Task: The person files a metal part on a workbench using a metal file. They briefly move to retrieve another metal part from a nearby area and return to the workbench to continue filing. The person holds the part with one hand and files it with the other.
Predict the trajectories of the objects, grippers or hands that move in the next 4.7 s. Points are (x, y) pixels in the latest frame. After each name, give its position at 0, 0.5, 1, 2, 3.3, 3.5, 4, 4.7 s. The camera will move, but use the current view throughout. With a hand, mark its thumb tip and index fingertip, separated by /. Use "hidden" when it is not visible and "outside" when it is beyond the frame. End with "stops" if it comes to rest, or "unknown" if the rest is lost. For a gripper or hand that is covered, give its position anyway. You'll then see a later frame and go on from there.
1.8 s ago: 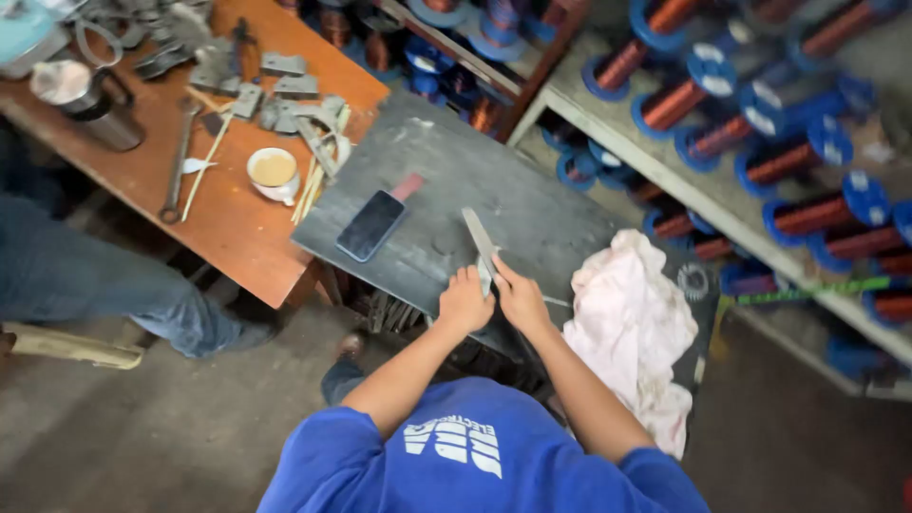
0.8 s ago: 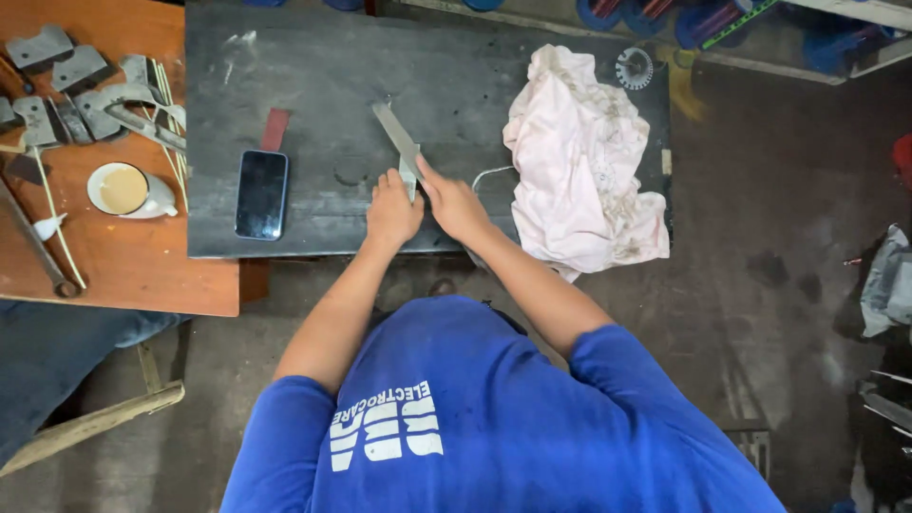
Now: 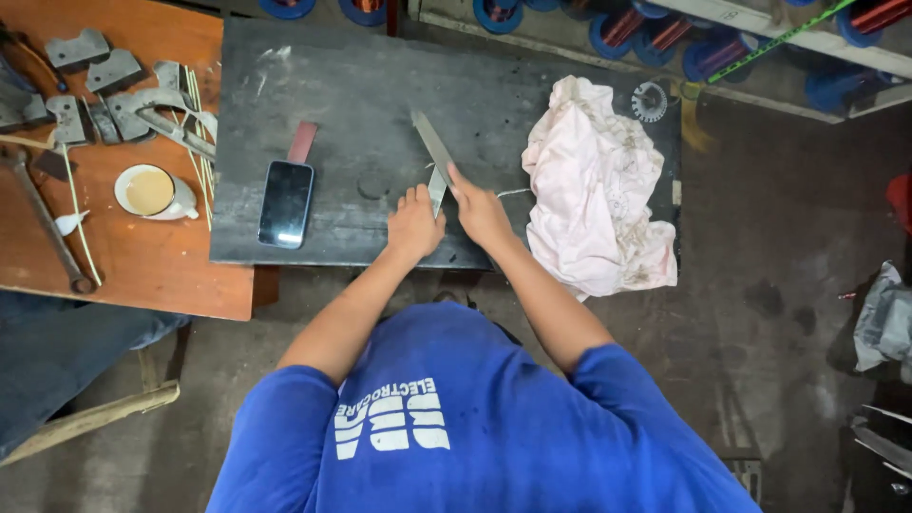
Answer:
long flat metal file: (437, 152) (444, 154) (467, 200) (445, 197) (457, 195) (472, 227) (474, 239) (486, 252)
gray grooved metal part: (436, 190) (436, 187) (434, 192) (442, 225) stops
left hand: (442, 216)/(426, 200) (442, 213)/(425, 195) (440, 213)/(424, 201) (453, 247)/(437, 214) (450, 248)/(437, 217) (452, 250)/(437, 220) (452, 246)/(434, 218) (452, 240)/(436, 216)
right hand: (458, 191)/(447, 166) (467, 190)/(458, 166) (483, 219)/(475, 199) (465, 230)/(457, 206) (469, 228)/(468, 202) (481, 260)/(480, 234) (490, 264)/(481, 247) (493, 256)/(481, 238)

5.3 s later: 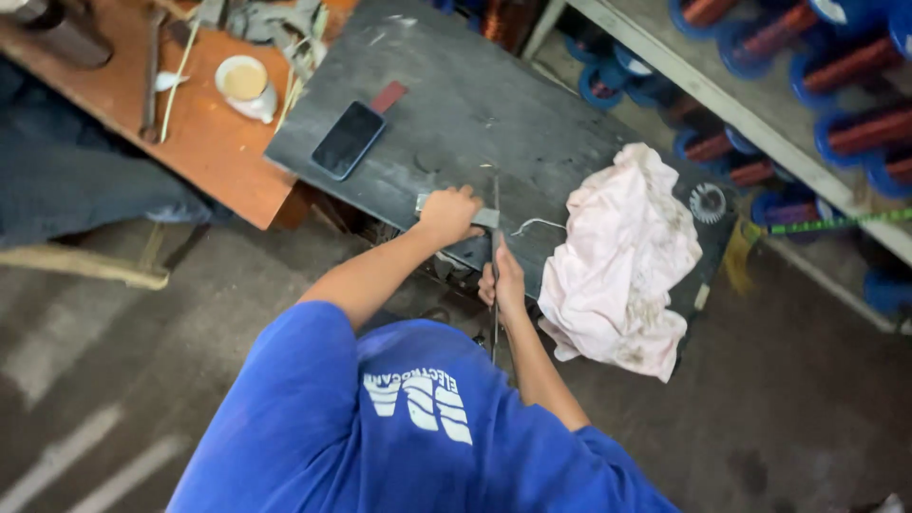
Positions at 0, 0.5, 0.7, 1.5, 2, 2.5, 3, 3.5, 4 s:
long flat metal file: (496, 239) (500, 251) (497, 235) (508, 204) (417, 258) (105, 453) outside outside outside
gray grooved metal part: (480, 217) (483, 213) (483, 216) (462, 203) (344, 289) outside outside outside outside
left hand: (479, 234)/(472, 210) (481, 232)/(472, 205) (478, 232)/(472, 205) (479, 188)/(461, 170) (342, 281)/(347, 268) outside/(24, 497) outside outside outside
right hand: (500, 247)/(498, 231) (504, 253)/(501, 236) (501, 222)/(497, 207) (503, 256)/(513, 221) (415, 298)/(415, 279) (103, 469)/(94, 449) outside outside outside

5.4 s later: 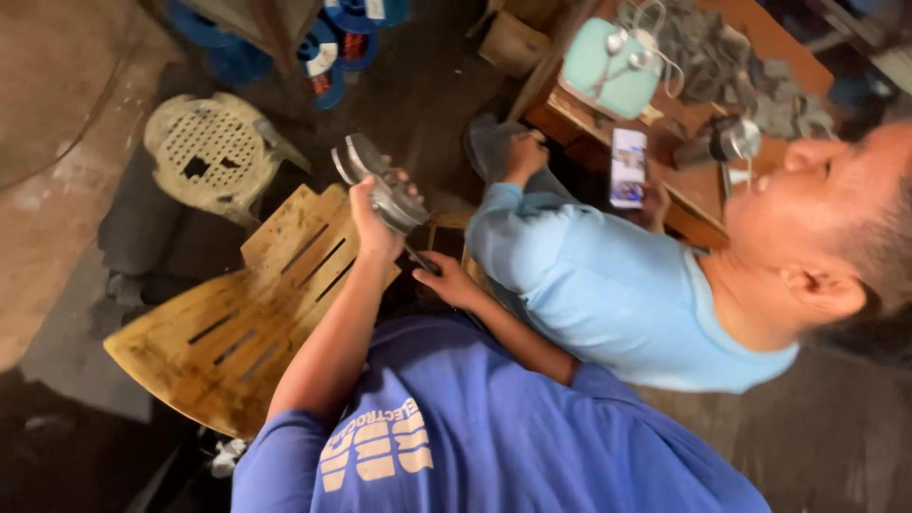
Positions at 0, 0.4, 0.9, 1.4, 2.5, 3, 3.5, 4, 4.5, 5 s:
long flat metal file: (420, 261) (451, 313) (460, 376) outside outside outside outside outside outside outside
gray grooved metal part: (382, 185) (475, 254) (400, 426) outside outside (846, 458) outside outside outside outside
left hand: (368, 175)/(397, 167) (464, 255)/(507, 241) (370, 441)/(405, 388) outside outside (864, 456)/(840, 440) outside/(899, 326) outside outside outside
right hand: (409, 271)/(409, 256) (428, 320)/(431, 304) (488, 393)/(454, 389) outside outside outside outside outside outside outside

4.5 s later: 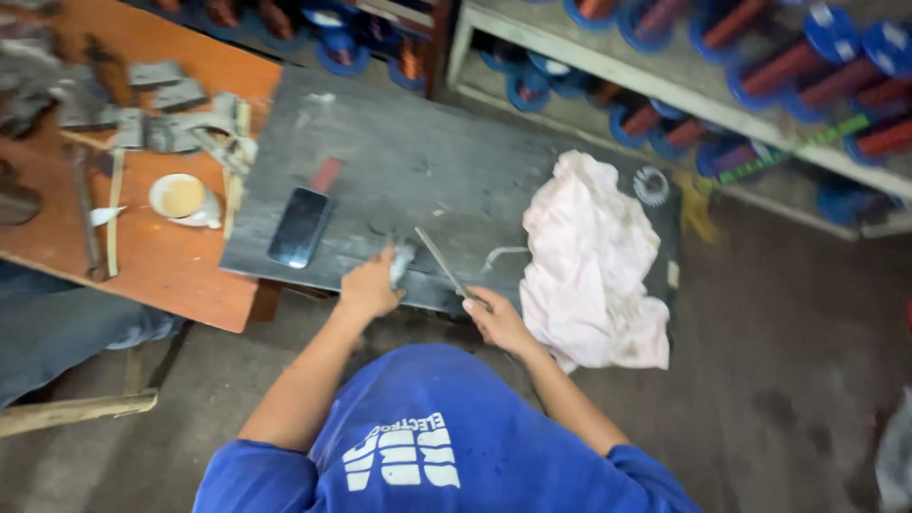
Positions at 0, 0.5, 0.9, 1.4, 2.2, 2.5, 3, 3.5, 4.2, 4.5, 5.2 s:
long flat metal file: (449, 274) (407, 260) (420, 271) (422, 244) (425, 256) (421, 249) (434, 260) (438, 271) (427, 260) (431, 265) (439, 274)
gray grooved metal part: (400, 262) (395, 252) (389, 252) (419, 242) (419, 252) stops
left hand: (405, 292)/(389, 256) (389, 272)/(382, 237) (376, 289)/(355, 244) (409, 273)/(397, 249) (416, 268)/(405, 266) stops
right hand: (464, 302)/(462, 292) (420, 292)/(419, 267) (427, 298)/(427, 273) (436, 280)/(433, 250) (438, 298)/(435, 265) (434, 289)/(430, 259) (441, 301)/(439, 271) (446, 314)/(445, 283) (435, 300)/(437, 268) (442, 308)/(442, 277) (451, 317)/(450, 286)

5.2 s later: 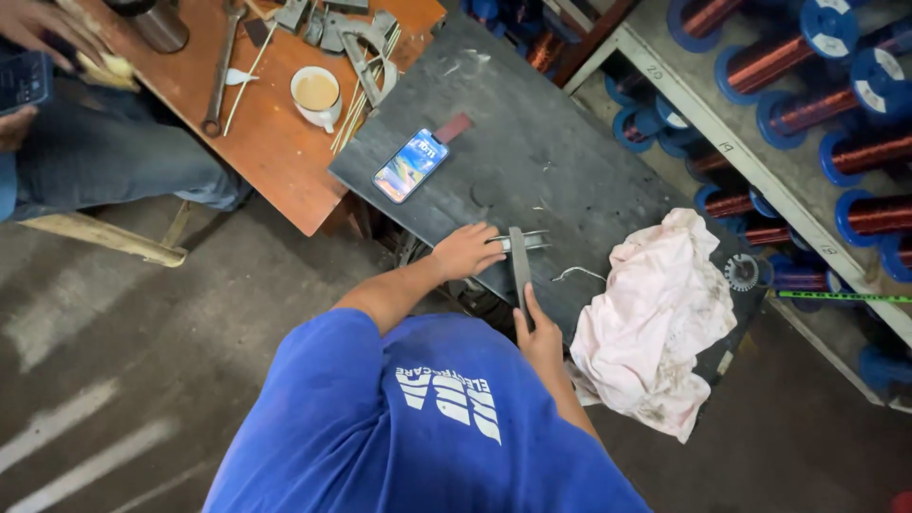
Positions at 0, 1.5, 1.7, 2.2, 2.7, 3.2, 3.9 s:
long flat metal file: (522, 271) (522, 227) (534, 181) (533, 204) (532, 214) (530, 199) (531, 208)
gray grooved metal part: (513, 242) (521, 236) (525, 198) stops
left hand: (504, 258)/(496, 250) (505, 248)/(496, 244) (519, 213)/(505, 212) (517, 209)/(500, 206) (520, 210)/(509, 205) stops
right hand: (516, 314)/(528, 286) (519, 265)/(524, 238) (532, 222)/(536, 195) (531, 242)/(537, 218) (531, 252)/(537, 228) (528, 233)/(533, 210) (528, 248)/(535, 224)

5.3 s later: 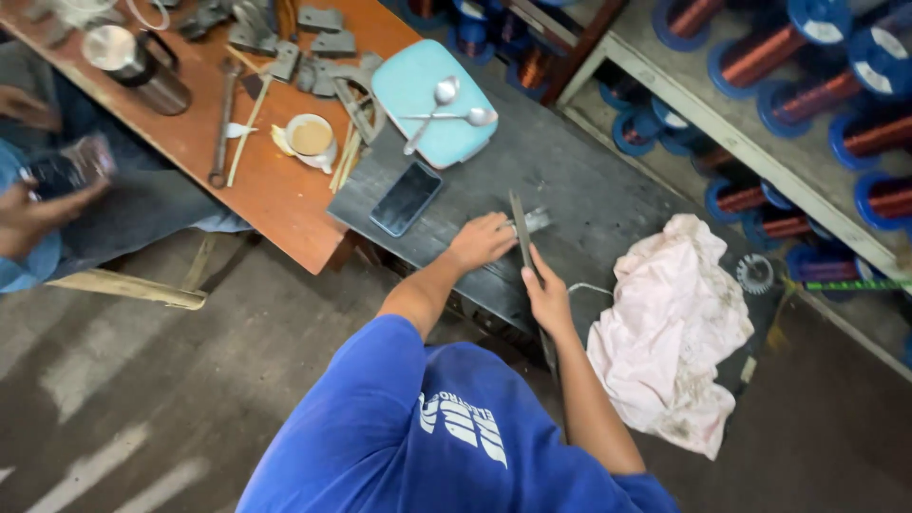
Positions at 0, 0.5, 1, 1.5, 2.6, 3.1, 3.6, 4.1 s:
long flat metal file: (524, 245) (533, 271) (531, 264) (546, 273) (578, 319) (576, 308) stops
gray grooved metal part: (524, 224) (529, 252) (533, 253) (552, 260) (566, 269) (563, 268) stops
left hand: (519, 240)/(507, 235) (524, 265)/(514, 259) (521, 267)/(513, 261) (539, 275)/(527, 270) (544, 250)/(540, 246) (543, 285)/(550, 243) stops
right hand: (528, 269)/(531, 246) (536, 270)/(529, 249) (536, 268)/(533, 248) (549, 293)/(552, 274) (570, 352)/(585, 326) (570, 331)/(588, 308) (566, 329)/(581, 306) (564, 329)/(580, 309)

